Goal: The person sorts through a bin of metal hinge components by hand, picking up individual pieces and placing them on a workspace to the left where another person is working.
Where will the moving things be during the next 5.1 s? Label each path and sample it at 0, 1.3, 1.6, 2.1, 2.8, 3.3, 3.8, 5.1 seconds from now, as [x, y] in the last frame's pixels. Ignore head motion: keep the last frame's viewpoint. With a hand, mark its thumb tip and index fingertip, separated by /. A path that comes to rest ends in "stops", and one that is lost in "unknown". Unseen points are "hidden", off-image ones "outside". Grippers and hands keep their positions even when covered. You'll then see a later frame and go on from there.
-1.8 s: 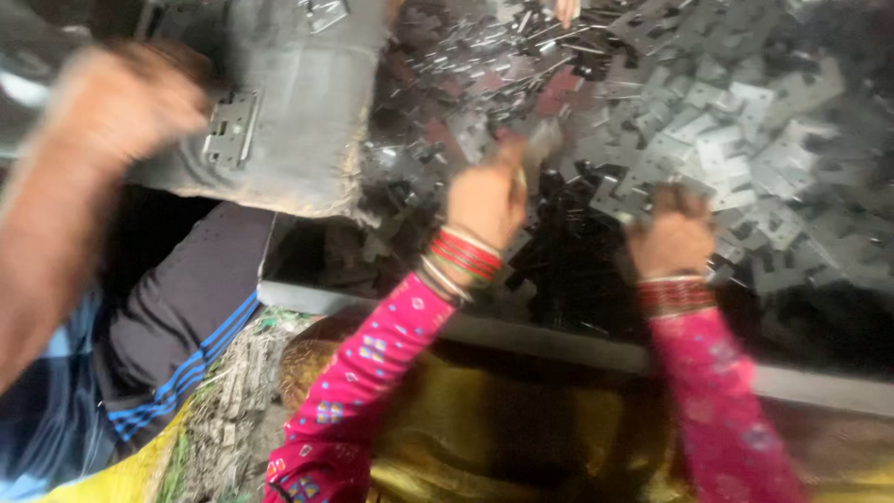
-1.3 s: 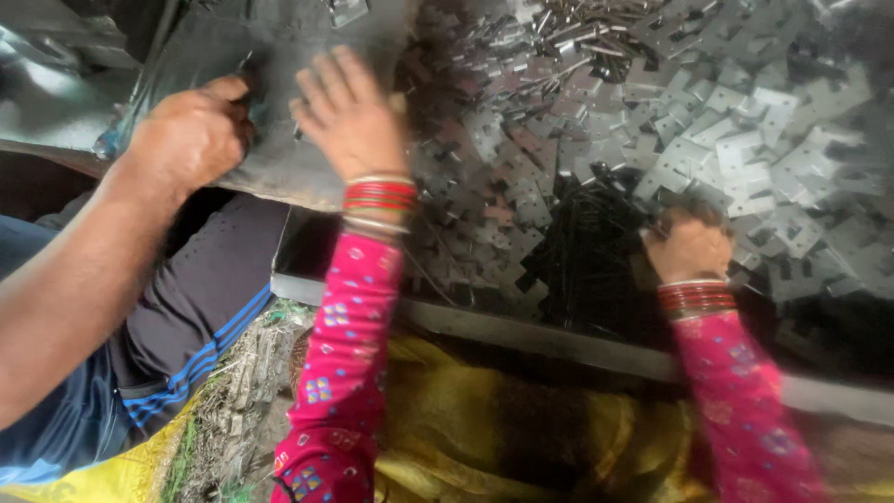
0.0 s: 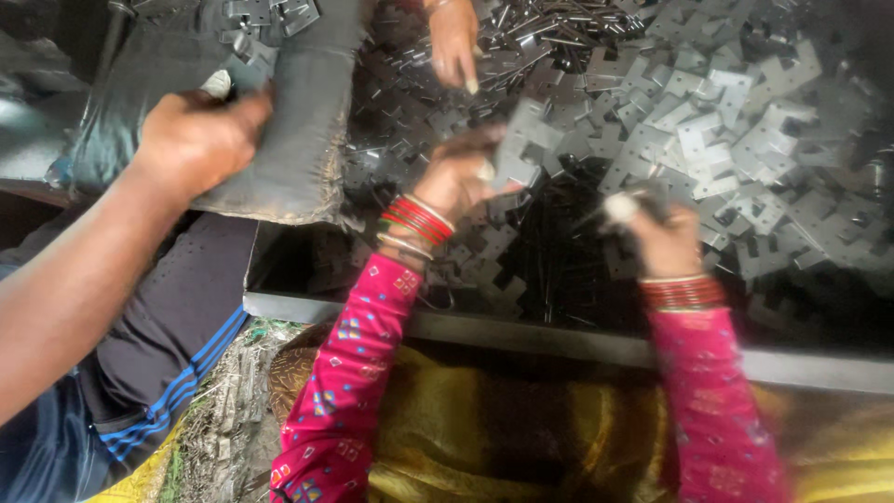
steel hinge: [528, 142] [286, 83] [263, 132] [263, 132] [263, 132] hidden hidden hidden
steel hinge: hidden hidden hidden hidden hidden [513, 206] [548, 222] [260, 127]
notched steel hinge leaf: hidden [711, 179] [678, 194] [642, 199] [558, 209] [616, 241] hidden hidden
left hand: [485, 162]/[504, 132] [284, 124]/[279, 101] [398, 133]/[370, 122] [493, 264]/[481, 256] [508, 248]/[505, 243] [507, 191]/[508, 187] [535, 209]/[537, 197] [510, 278]/[508, 257]
right hand: [621, 206]/[619, 197] [691, 179]/[718, 175] [722, 186]/[712, 177] [615, 200]/[610, 192] [547, 214]/[557, 202] [618, 206]/[600, 200] [629, 228]/[636, 202] [592, 275]/[593, 258]

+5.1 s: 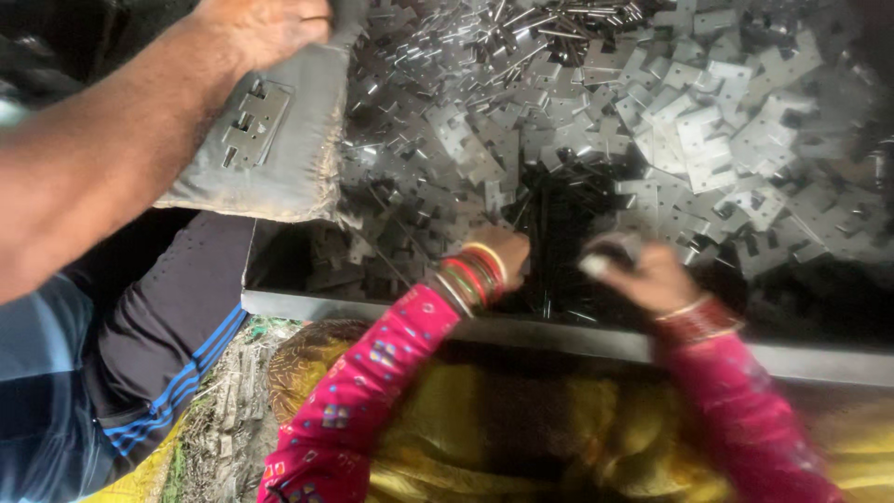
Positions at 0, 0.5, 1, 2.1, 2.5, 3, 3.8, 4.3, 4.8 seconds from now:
steel hinge: hidden [501, 188] [588, 250] [216, 121] stops
steel hinge: hidden hidden hidden hidden hidden hidden [513, 194] [541, 184] [532, 168]
notched steel hinge leaf: [615, 251] [618, 229] hidden hidden hidden hidden hidden hidden hidden
notched steel hinge leaf: hidden hidden hidden hidden [696, 226] [666, 235] [624, 247] hidden hidden
left hand: [510, 273]/[509, 252] [486, 170]/[498, 155] [589, 277]/[571, 222] [412, 143]/[398, 121] [492, 236]/[487, 238] [494, 232]/[487, 219] [508, 172]/[515, 176] [526, 194]/[536, 171] [515, 203]/[527, 154]
right hand: [593, 268]/[593, 251] [590, 232]/[596, 218] [607, 226]/[585, 225] [634, 216]/[661, 215] [741, 184]/[698, 177] [514, 250]/[537, 235] [625, 203]/[613, 199] [626, 201]/[683, 172] [616, 215]/[676, 185]

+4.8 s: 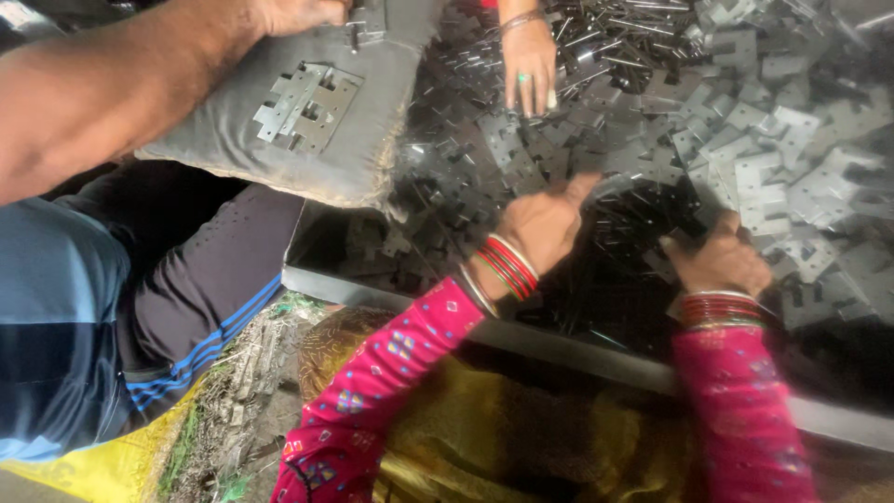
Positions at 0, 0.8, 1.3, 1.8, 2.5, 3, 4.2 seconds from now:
steel hinge: [594, 189] [256, 79] [263, 107] stops
steel hinge: hidden hidden hidden hidden [571, 200] [577, 242] [238, 70]
notched steel hinge leaf: hidden hidden [670, 240] [633, 239] [705, 263] hidden hidden
left hand: [567, 220]/[586, 174] [260, 94]/[261, 63] [514, 217]/[512, 206] [527, 289]/[526, 278] [545, 202]/[555, 180] [560, 244]/[558, 221] [265, 69]/[242, 40]
right hand: [663, 246]/[730, 224] [662, 248]/[743, 226] [690, 235]/[710, 222] [606, 249]/[621, 232] [745, 223]/[723, 230] [605, 260]/[605, 240] [706, 286]/[722, 277]

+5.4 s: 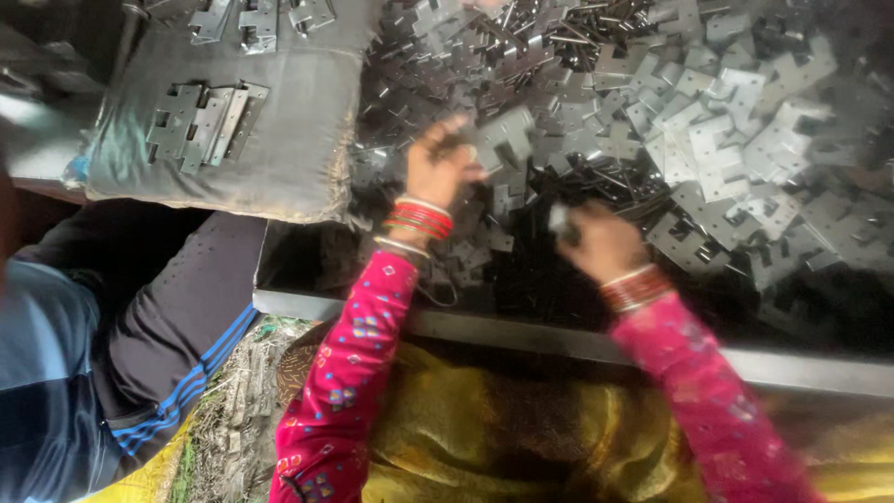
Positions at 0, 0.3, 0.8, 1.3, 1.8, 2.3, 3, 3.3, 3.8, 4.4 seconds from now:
steel hinge: [503, 137] [512, 143] [552, 187] [280, 101] [279, 118] [279, 118] [279, 118] [279, 118] [279, 118] hidden
steel hinge: hidden hidden hidden hidden hidden hidden [531, 140] [601, 223] [388, 80] [278, 121]
notched steel hinge leaf: [566, 224] [688, 239] hidden hidden hidden hidden hidden hidden hidden hidden
notched steel hinge leaf: hidden hidden hidden hidden [734, 246] [605, 240] [717, 224] hidden hidden hidden
left hand: [468, 149]/[464, 120] [497, 162]/[504, 133] [540, 214]/[536, 179] [297, 111]/[263, 70] [506, 213]/[506, 216] [516, 186]/[518, 177] [510, 161]/[507, 130] [599, 254]/[594, 234] [378, 136]/[370, 107] [517, 207]/[513, 207]
right hand: [563, 245]/[570, 224] [697, 203]/[685, 195] [603, 240]/[617, 220] [659, 259]/[697, 245] [758, 224]/[760, 208] [595, 248]/[612, 230] [715, 198]/[706, 194] [638, 220]/[615, 222] [683, 224]/[728, 205] [697, 222]/[738, 193]

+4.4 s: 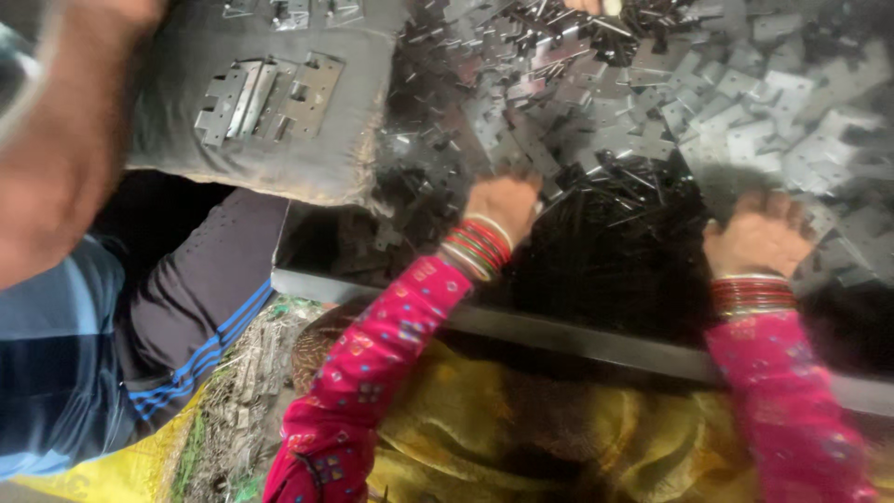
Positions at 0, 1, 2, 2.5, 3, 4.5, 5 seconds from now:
steel hinge: hidden hidden [604, 236] [331, 21] [274, 69] stops
steel hinge: hidden hidden hidden hidden hidden [561, 170] [377, 63]
notched steel hinge leaf: hidden hidden hidden hidden [737, 174] [647, 234] hidden
left hand: [532, 204]/[527, 203] [516, 170]/[529, 155] [591, 257]/[591, 213] [326, 56]/[321, 30] [470, 128]/[462, 109] [544, 180]/[548, 156] [377, 118]/[364, 93]
right hand: [711, 228]/[755, 200] [604, 226]/[605, 223] [624, 220]/[597, 216] [664, 192]/[713, 165] [682, 189]/[734, 160] [655, 200]/[635, 192] [664, 192]/[684, 175]

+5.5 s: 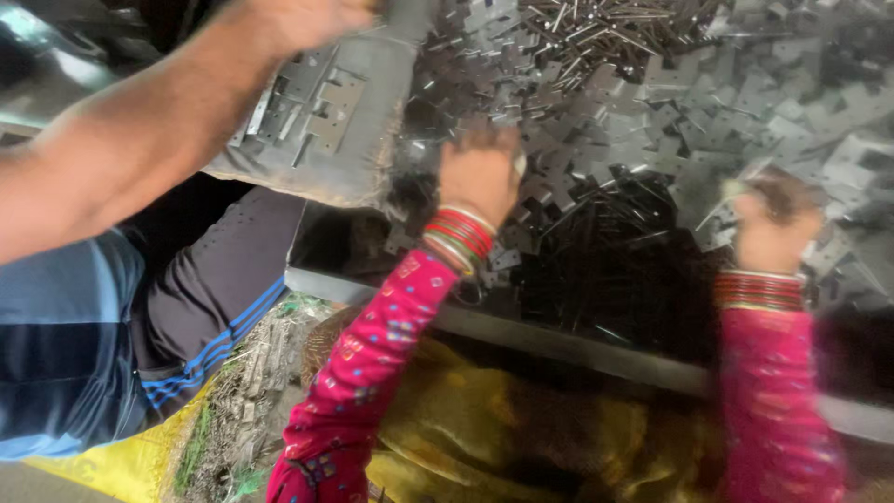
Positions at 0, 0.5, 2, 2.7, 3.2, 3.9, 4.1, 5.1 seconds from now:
steel hinge: hidden hidden [559, 165] [613, 203] [417, 73] [343, 114] stops
notched steel hinge leaf: [747, 198] [622, 243] [647, 198] hidden hidden hidden hidden hidden
notched steel hinge leaf: hidden hidden hidden hidden hidden [724, 191] [803, 224] hidden
left hand: [511, 171]/[509, 131] [524, 204]/[516, 199] [553, 169]/[558, 156] [591, 232]/[598, 195] [393, 112]/[394, 86] [526, 216]/[523, 212] [535, 240]/[533, 219] [578, 204]/[572, 182]
right hand: [720, 195]/[744, 181] [619, 239]/[639, 235] [632, 199]/[642, 182] [669, 209]/[692, 200] [681, 195]/[736, 183] [755, 183]/[760, 180] [893, 197]/[815, 205] [607, 235]/[610, 228]

